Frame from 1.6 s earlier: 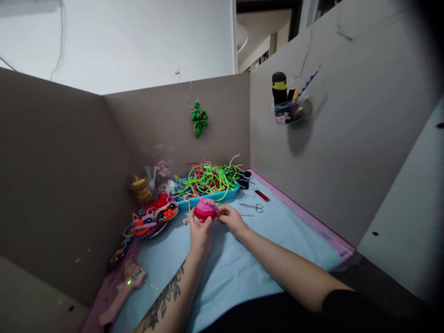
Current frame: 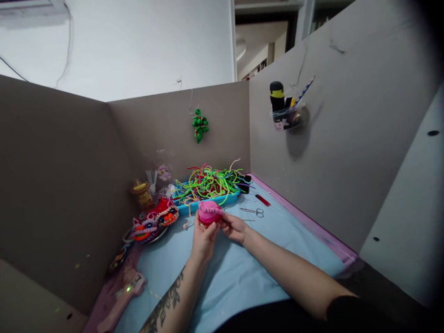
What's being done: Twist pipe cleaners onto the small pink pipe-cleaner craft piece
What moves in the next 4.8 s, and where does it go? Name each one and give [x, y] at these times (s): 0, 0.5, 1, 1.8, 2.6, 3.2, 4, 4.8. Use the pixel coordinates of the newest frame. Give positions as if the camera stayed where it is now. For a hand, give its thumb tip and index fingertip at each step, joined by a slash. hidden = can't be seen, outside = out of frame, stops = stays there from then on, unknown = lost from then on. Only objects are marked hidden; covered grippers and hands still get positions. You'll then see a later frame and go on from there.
pink and red pipe-cleaner craft piece: [210, 214] [211, 214] [209, 214] [209, 217] [210, 215] [209, 217] [212, 229] [213, 228]
left hand: [216, 223]/[202, 208] [216, 223]/[209, 213] [217, 225]/[208, 211] [219, 229]/[212, 214] [220, 225]/[216, 216] [210, 223]/[197, 213] [209, 239]/[199, 219] [208, 233]/[207, 224]
right hand: [218, 213]/[220, 217] [220, 212]/[219, 212] [221, 213]/[220, 215] [219, 215]/[216, 216] [220, 217]/[219, 216] [218, 219]/[220, 220] [222, 232]/[220, 217] [222, 230]/[219, 223]

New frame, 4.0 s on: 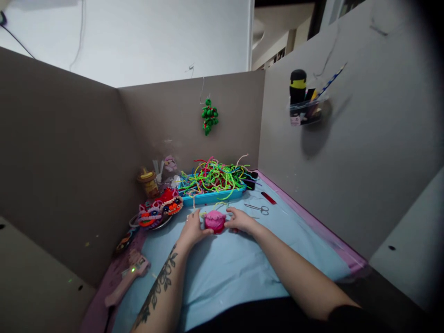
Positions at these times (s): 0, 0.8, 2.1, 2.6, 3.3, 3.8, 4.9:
left hand: [211, 231]/[202, 210] [211, 225]/[210, 216] [203, 216]/[207, 212] [203, 216]/[207, 212] [206, 214]/[207, 215] [205, 213]/[207, 217] [204, 209]/[206, 206]
right hand: [224, 225]/[223, 210] [225, 222]/[222, 216] [218, 226]/[212, 218] [226, 225]/[212, 221] [224, 227]/[213, 219] [215, 235]/[210, 219] [217, 230]/[210, 222]

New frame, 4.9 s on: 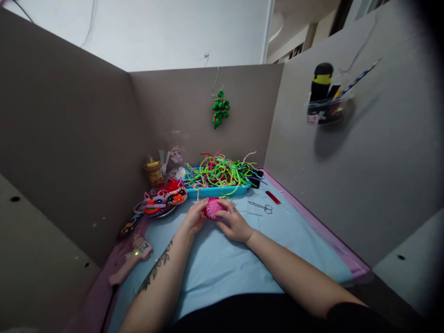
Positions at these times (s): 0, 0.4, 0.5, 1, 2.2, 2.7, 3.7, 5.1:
left hand: [209, 202]/[211, 199] [214, 204]/[208, 196] [216, 206]/[209, 196] [222, 215]/[221, 201] [224, 221]/[226, 212] [223, 215]/[223, 213] [221, 214]/[219, 211] [216, 209]/[217, 207]
right hand: [220, 224]/[214, 215] [225, 212]/[222, 208] [226, 209]/[223, 207] [225, 208]/[223, 208] [225, 211]/[225, 213] [224, 210]/[223, 212] stops

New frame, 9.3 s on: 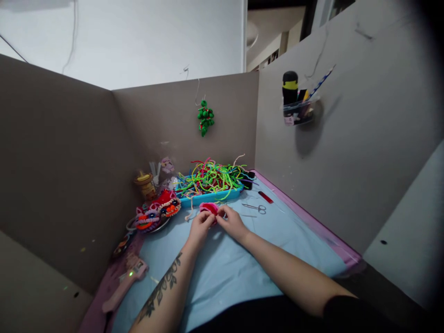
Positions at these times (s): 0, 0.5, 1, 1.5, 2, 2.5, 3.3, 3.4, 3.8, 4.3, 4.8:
pink and red pipe-cleaner craft piece: [210, 211] [210, 209] [210, 210] [210, 208] [217, 219] [218, 224] [214, 212] stops
left hand: [215, 215]/[214, 218] [218, 219]/[216, 215] [218, 219]/[216, 216] [218, 219]/[217, 216] [215, 219]/[216, 220] [215, 219]/[216, 222] [216, 215]/[215, 217] [216, 215]/[214, 217] [210, 211]/[210, 214] [215, 216]/[213, 211] [210, 213]/[209, 209]

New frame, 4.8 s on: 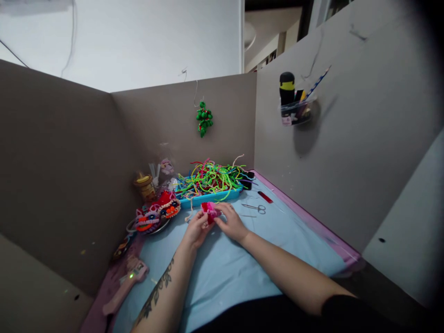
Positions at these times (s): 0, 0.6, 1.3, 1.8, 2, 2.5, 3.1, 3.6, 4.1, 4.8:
right hand: [217, 218]/[214, 209] [217, 215]/[219, 200] [219, 212]/[218, 209] [224, 209]/[223, 211] [223, 210]/[224, 213] [223, 211]/[224, 211] [221, 212]/[223, 213] [223, 213]/[223, 214] [223, 213]/[223, 216] [221, 216]/[220, 219]

